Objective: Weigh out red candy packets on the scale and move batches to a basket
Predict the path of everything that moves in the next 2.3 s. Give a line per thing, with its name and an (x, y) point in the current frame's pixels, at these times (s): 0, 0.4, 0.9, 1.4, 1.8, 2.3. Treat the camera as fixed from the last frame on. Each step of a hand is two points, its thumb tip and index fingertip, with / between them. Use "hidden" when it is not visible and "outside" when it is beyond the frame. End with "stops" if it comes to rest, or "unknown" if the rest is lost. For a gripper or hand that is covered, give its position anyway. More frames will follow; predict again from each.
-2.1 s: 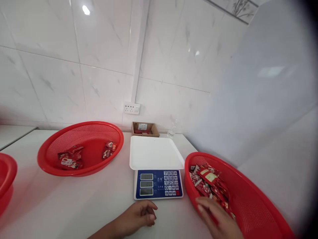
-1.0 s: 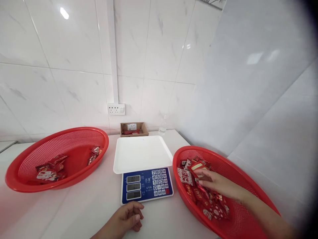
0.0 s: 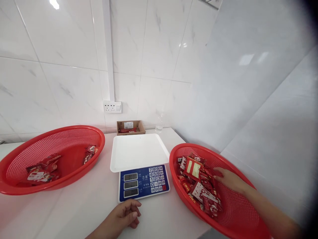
white candy packet with red lettering: (204, 193) (204, 193) (199, 195) (206, 186) (199, 188) hidden
right hand: (210, 176)/(207, 172) (204, 172)/(200, 168) (203, 193)/(197, 180) (209, 183)/(207, 181) (201, 193)/(196, 178) (206, 176)/(212, 180)

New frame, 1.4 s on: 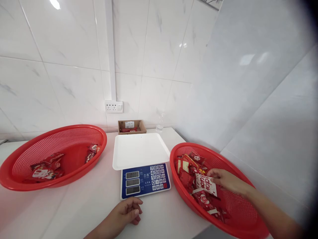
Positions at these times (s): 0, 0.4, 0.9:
white candy packet with red lettering: (206, 184) (199, 186) hidden
right hand: (209, 181)/(207, 179) (202, 191)/(197, 177) (206, 174)/(212, 178)

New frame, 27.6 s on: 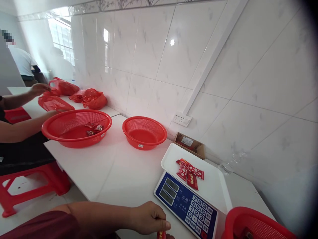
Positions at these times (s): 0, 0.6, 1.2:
batch of red candy packets: (189, 172) (196, 178) (195, 175)
left hand: (171, 231)/(156, 229) (205, 191)/(204, 175) (202, 186)/(203, 176)

